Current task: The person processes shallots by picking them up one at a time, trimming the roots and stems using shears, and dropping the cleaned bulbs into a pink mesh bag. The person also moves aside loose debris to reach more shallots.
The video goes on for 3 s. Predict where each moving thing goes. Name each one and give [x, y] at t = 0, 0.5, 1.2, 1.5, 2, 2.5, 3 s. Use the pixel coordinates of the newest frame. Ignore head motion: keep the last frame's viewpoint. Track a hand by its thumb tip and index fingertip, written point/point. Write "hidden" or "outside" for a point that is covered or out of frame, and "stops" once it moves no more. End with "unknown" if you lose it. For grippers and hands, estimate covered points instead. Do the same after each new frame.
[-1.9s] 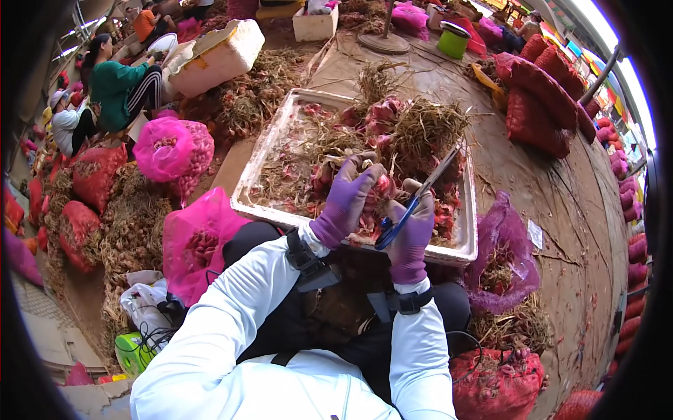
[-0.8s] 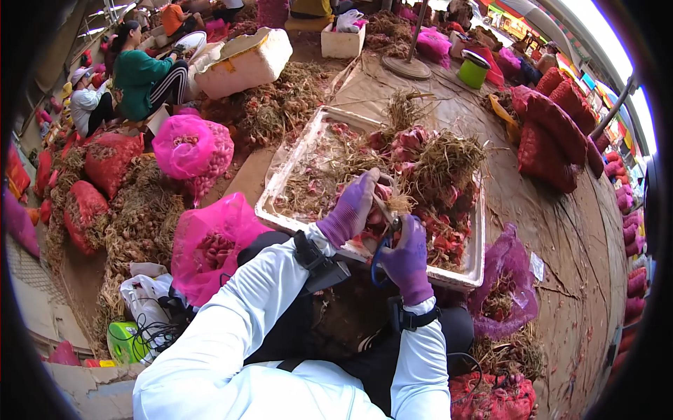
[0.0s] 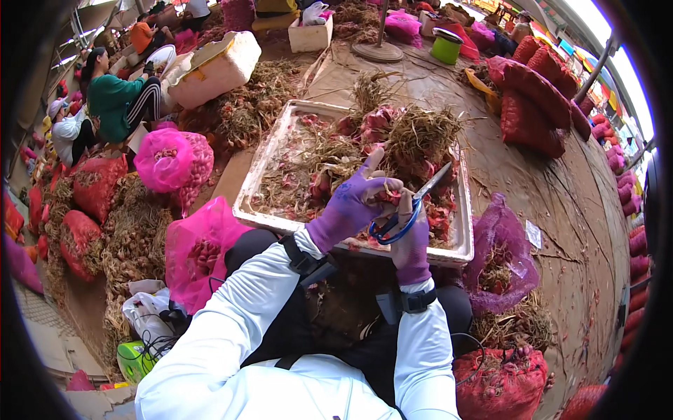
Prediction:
blue-handled shears: [413, 201] [413, 200] [424, 203] [440, 199] [394, 196] [379, 206] [390, 206]
red shallot cluster: [388, 194] [395, 193] [403, 181] [418, 176] [350, 160] [350, 167] [355, 170]
left hand: [389, 211]/[400, 187] [390, 209]/[393, 203] [374, 188]/[371, 189] [359, 184]/[365, 159] [357, 165]/[357, 164] [354, 181]/[361, 160] [358, 185]/[364, 172]
right hand: [400, 196]/[397, 192] [409, 194]/[395, 194] [415, 190]/[417, 187] [433, 188]/[433, 187] [371, 209]/[402, 184] [354, 229]/[380, 207] [371, 209]/[380, 215]

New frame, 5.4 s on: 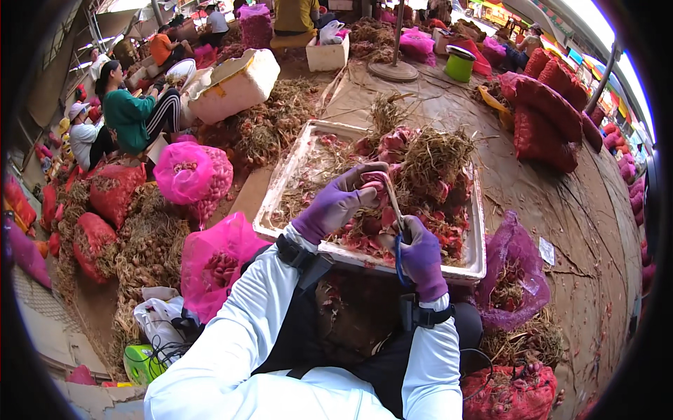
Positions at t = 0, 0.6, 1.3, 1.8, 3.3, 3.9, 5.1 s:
blue-handled shears: [400, 223] [429, 221] [428, 218] [439, 219] [438, 225] [430, 223] [438, 223]
red shallot cluster: [374, 185] [398, 206] [407, 208] [411, 206] [414, 212] stops
left hand: [372, 187]/[384, 164] [394, 218]/[407, 189] [400, 215]/[410, 189] [399, 210]/[404, 202] [397, 218]/[398, 196] [395, 220]/[403, 198] [392, 204]/[400, 203]
right hand: [380, 238]/[399, 228] [408, 217]/[423, 203] [409, 216]/[421, 206] [413, 221]/[429, 207] [418, 220]/[429, 212] [409, 220]/[420, 212] [415, 221]/[425, 213]

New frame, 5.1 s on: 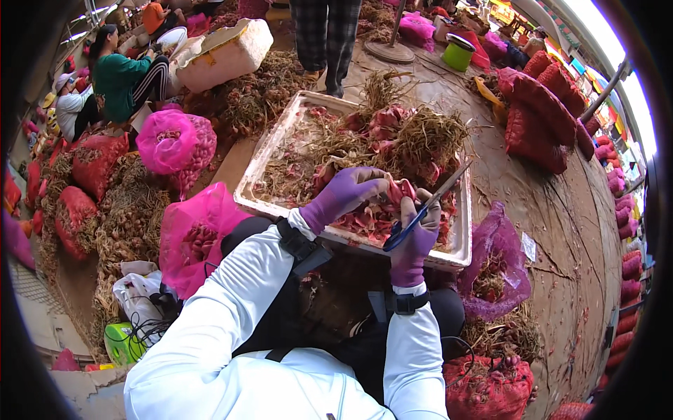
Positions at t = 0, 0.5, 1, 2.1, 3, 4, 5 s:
blue-handled shears: [428, 205] [410, 206] [412, 209] [427, 212] [426, 203] [420, 205] [415, 203]
left hand: [382, 181]/[390, 181] [377, 184]/[386, 183] [376, 187]/[381, 191] [390, 193]/[388, 196] [400, 211]/[404, 186] [389, 189]/[402, 181] [391, 197]/[397, 174]
right hand: [404, 201]/[414, 194] [393, 200]/[406, 189] [396, 203]/[411, 195] [432, 195]/[418, 189] [408, 201]/[421, 187] [403, 200]/[416, 187] [398, 211]/[408, 193]

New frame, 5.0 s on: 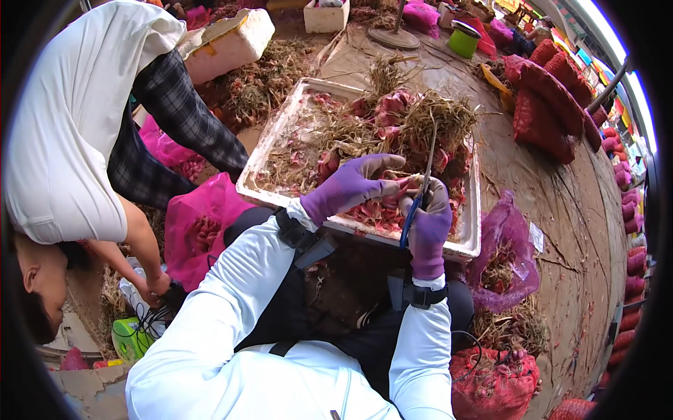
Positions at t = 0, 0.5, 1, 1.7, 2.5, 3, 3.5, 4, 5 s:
blue-handled shears: [423, 191] [426, 194] [440, 186] [425, 192] [441, 193] [431, 192] [431, 190] [454, 194] [438, 184]
red shallot cluster: [405, 187] [407, 185] [386, 157] [382, 152] [402, 187] [401, 187] [389, 173] [331, 153] hidden
left hand: [398, 185]/[403, 161] [400, 179]/[396, 190] [373, 148]/[391, 155] [368, 141]/[378, 148] [389, 172]/[411, 166] [394, 189]/[404, 169] [377, 157]/[389, 150] [305, 136]/[325, 132] [329, 168]/[320, 151]
right hand: [405, 199]/[416, 181] [407, 199]/[421, 177] [425, 185]/[434, 176] [408, 189]/[407, 185] [426, 187]/[441, 180] [413, 189]/[425, 175] [412, 190]/[427, 178] [441, 192]/[446, 179] [420, 178]/[427, 168]

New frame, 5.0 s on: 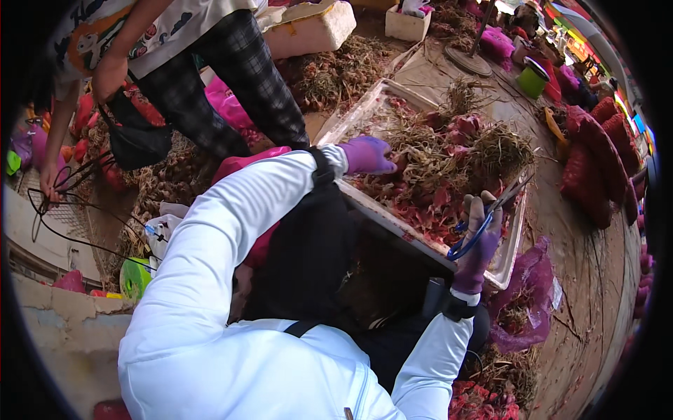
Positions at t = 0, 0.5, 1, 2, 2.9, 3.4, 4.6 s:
blue-handled shears: [490, 212] [450, 210] [407, 195] [470, 170] [479, 201] stops
red shallot bulb: hidden [396, 130] [404, 145] [429, 136] [456, 190] [456, 195] [463, 204]
left hand: [394, 170]/[387, 153] [388, 135]/[387, 124] [394, 144]/[389, 135] [425, 131]/[435, 137] [446, 195]/[458, 184] [445, 189]/[453, 182] [459, 191]/[464, 194]
right hand: [477, 202]/[484, 195] [440, 205]/[433, 198] [412, 181]/[389, 190] [456, 168]/[462, 160] [460, 195]/[473, 185] [458, 198]/[476, 185] [465, 201]/[482, 185]

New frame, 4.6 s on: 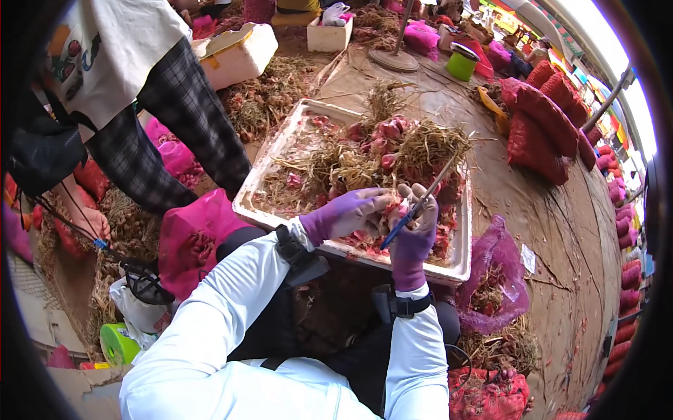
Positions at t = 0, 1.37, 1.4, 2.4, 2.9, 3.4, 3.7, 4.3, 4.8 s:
blue-handled shears: [417, 205] [406, 203] [406, 203] [420, 208] [429, 208] [415, 203] [415, 206] [447, 208] [418, 212]
red shallot bulb: [397, 211] [392, 203] [393, 203] [396, 210] [392, 209] [387, 194] [392, 203] [385, 194] [387, 199]
left hand: [389, 200]/[398, 200] [380, 196]/[390, 186] [380, 196]/[389, 186] [393, 215]/[401, 194] [386, 203]/[397, 187] [379, 201]/[396, 175] [381, 212]/[399, 182] [379, 202]/[393, 176] [382, 208]/[395, 183]
right hand: [400, 207]/[414, 187] [389, 211]/[405, 191] [389, 210]/[405, 191] [401, 208]/[417, 192] [418, 205]/[429, 190] [394, 205]/[412, 185] [396, 213]/[412, 192] [431, 199]/[442, 194] [402, 207]/[419, 191]

